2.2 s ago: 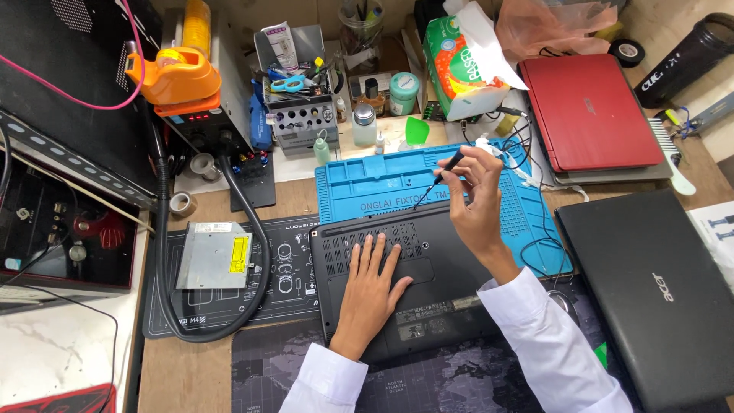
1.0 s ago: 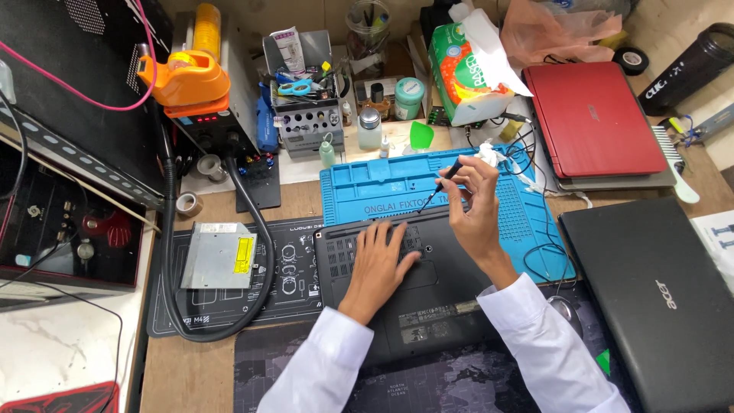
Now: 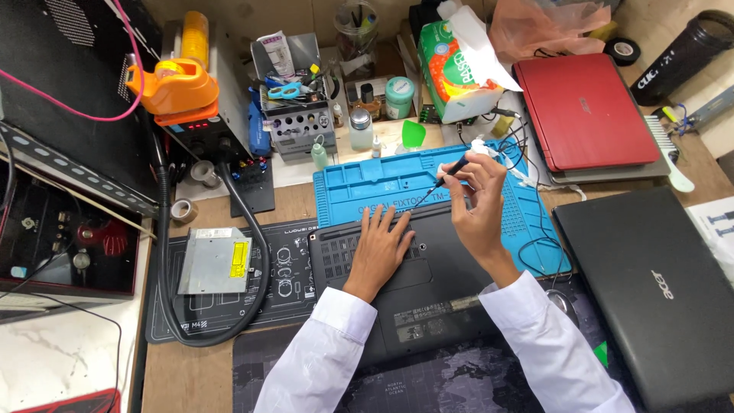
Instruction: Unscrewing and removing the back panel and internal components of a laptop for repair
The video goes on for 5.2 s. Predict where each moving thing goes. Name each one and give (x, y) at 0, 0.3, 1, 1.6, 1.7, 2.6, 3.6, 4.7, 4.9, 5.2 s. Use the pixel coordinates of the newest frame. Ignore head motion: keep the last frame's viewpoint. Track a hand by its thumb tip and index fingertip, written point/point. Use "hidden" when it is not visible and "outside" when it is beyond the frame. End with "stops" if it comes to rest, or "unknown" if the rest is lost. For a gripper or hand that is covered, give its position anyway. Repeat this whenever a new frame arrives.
black precision screwdriver with blue cap: (440, 182) (437, 183) (428, 185) (423, 188) (422, 187) (422, 184) (417, 182) (421, 185) stops
right hand: (450, 176)/(470, 153) (442, 179)/(459, 155) (432, 183)/(444, 159) (424, 175)/(438, 159) (416, 179)/(439, 164) (428, 170)/(434, 160) (417, 170)/(423, 160) (422, 171)/(435, 161) (419, 172)/(429, 163) (411, 176)/(431, 167)

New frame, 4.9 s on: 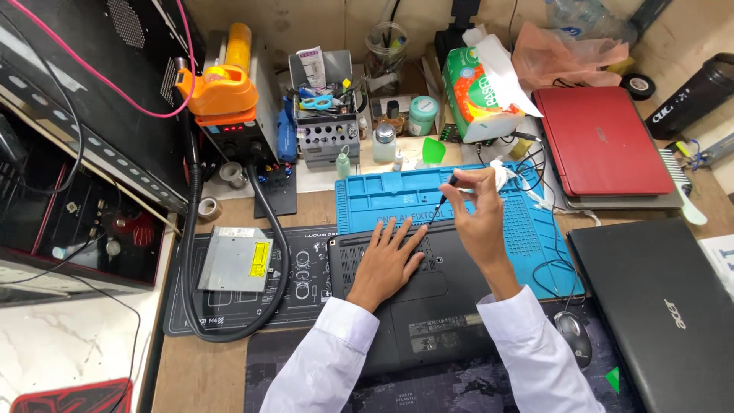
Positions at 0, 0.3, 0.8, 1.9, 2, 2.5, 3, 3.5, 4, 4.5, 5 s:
left hand: (424, 253)/(427, 227) (423, 254)/(426, 227) (422, 253)/(426, 226) (423, 253)/(427, 227) (423, 254)/(427, 228) (424, 255)/(427, 229) (425, 254)/(427, 229) (425, 255)/(428, 229) (424, 255)/(427, 231) (424, 255)/(426, 230) (411, 274)/(414, 247)
right hand: (447, 185)/(457, 177) (438, 188)/(458, 181) (440, 186)/(463, 178) (446, 189)/(466, 183) (448, 184)/(458, 178) (445, 185)/(449, 175) (446, 188)/(449, 183) (451, 186)/(458, 179) (454, 184)/(468, 167) (440, 190)/(456, 175) (443, 197)/(470, 166)

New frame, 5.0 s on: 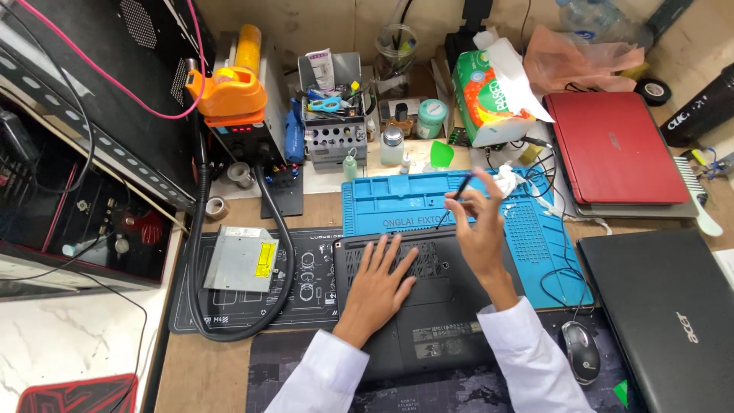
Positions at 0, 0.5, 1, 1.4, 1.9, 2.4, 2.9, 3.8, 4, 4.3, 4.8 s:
black laptop with vented underside: (429, 298) (431, 301) (432, 302) (437, 297) (454, 301) (439, 299) (418, 288) (427, 298) (416, 304) (415, 297) (421, 283)
black precision screwdriver with blue cap: (455, 197) (515, 269) (516, 272) (545, 290) (584, 309) (581, 321) (583, 333) (554, 307) (535, 316) (532, 320) (519, 303)
left hand: (415, 276)/(419, 249) (345, 293)/(338, 270) (345, 276)/(336, 259) (343, 275)/(333, 249) (344, 286)/(336, 252) (326, 276)/(313, 253) (295, 262)/(288, 244) (329, 257)/(318, 238) (333, 246)/(328, 230) (342, 223)/(345, 215) (364, 211)/(355, 196)
right hand: (449, 200)/(477, 168) (513, 257)/(508, 282) (513, 265)/(513, 290) (549, 267)/(542, 293) (596, 297)/(572, 314) (585, 313)/(565, 318) (594, 334)/(560, 286) (560, 297)/(548, 270) (537, 312)/(523, 288) (533, 318)/(518, 294) (520, 305)/(517, 327)

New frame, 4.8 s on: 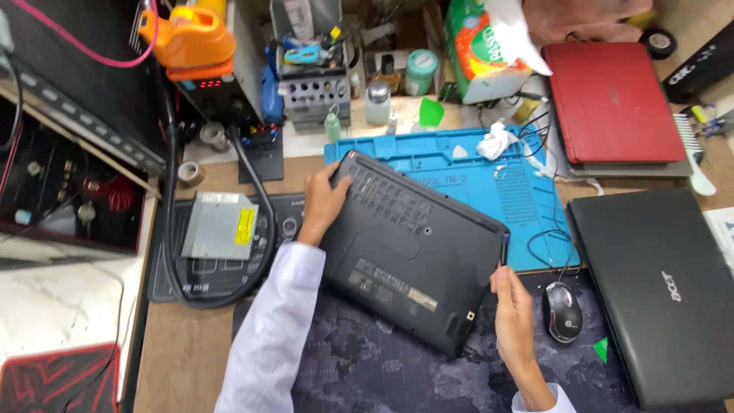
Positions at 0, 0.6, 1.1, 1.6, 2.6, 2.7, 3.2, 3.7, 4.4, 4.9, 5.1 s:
black precision screwdriver with blue cap: (503, 270) (495, 243) (487, 240) (478, 232) (446, 231) (445, 231) (448, 231) (450, 230) (330, 209) (291, 215) (288, 214)
left hand: (348, 177)/(338, 161) (410, 164)/(410, 160) (408, 163)/(418, 166) (392, 190)/(392, 189) (377, 242)/(385, 243) (377, 242)/(387, 243) (380, 245)/(390, 243) (331, 239)/(327, 228) (298, 246)/(292, 221) stops
right hand: (505, 271)/(501, 294) (510, 232)/(492, 237) (504, 234)/(495, 234) (488, 229)/(483, 226) (463, 228)/(466, 219) (464, 228)/(465, 220) (463, 228)/(468, 218) (468, 228)/(491, 209) (339, 206)/(354, 182) (303, 209)/(303, 187) (290, 210)/(294, 187)

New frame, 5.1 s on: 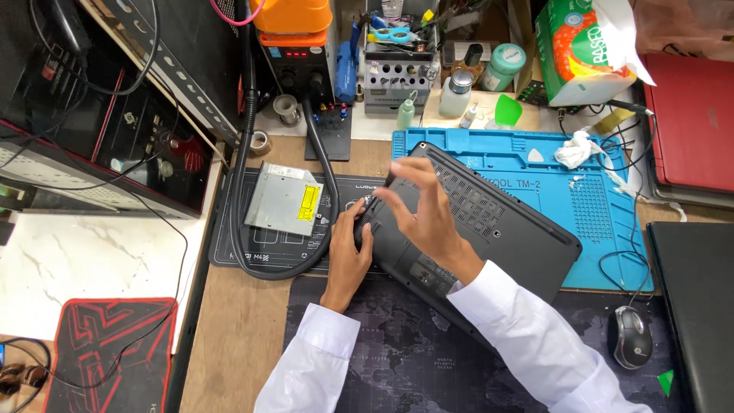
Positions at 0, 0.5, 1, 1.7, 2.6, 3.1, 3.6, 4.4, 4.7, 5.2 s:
black precision screwdriver with blue cap: (381, 193) (376, 192) (378, 196) (380, 188) (379, 199) (413, 158) (389, 89) hidden hidden hidden
silver optical drive with yellow label: (284, 200) (284, 200) (284, 200) (284, 200) (284, 200) (287, 199) (287, 200) (290, 201) (302, 204) (466, 307)
left hand: (366, 226)/(365, 200) (367, 226)/(366, 201) (368, 227)/(369, 202) (371, 225)/(372, 203) (370, 224)/(370, 204) (315, 214)/(278, 194) (323, 223)/(270, 195) (320, 224)/(267, 194) (338, 243)/(282, 200) (458, 333)/(488, 317)
right hand: (380, 189)/(394, 166) (369, 193)/(383, 184) (375, 185)/(386, 178) (377, 183)/(377, 169) (373, 198)/(378, 180) (415, 158)/(441, 143) (390, 94)/(388, 92) (371, 229)/(363, 202) (415, 254)/(404, 235) (470, 283)/(485, 271)

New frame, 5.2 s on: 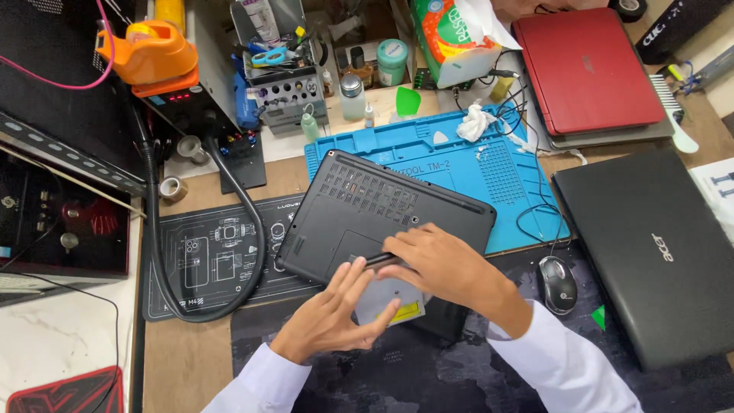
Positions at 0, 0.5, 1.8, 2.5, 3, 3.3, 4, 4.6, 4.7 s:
black laptop with vented underside: (385, 243) (386, 245) (323, 261) stops
silver optical drive with yellow label: (388, 298) (472, 259) (380, 219) (443, 213) (429, 218) (426, 211) hidden hidden hidden
left hand: (383, 325)/(399, 303) (313, 208)/(301, 190) (233, 266)/(212, 259) (255, 240)/(223, 225) (241, 242)/(223, 222) (227, 243)/(217, 220) stops
right hand: (381, 275)/(396, 260) (511, 260)/(496, 251) (419, 206)/(418, 201) (470, 205)/(480, 183) (454, 204)/(454, 187) (462, 200)/(462, 185) (403, 219)/(402, 201) (348, 223)/(353, 202) (311, 196)/(299, 175)

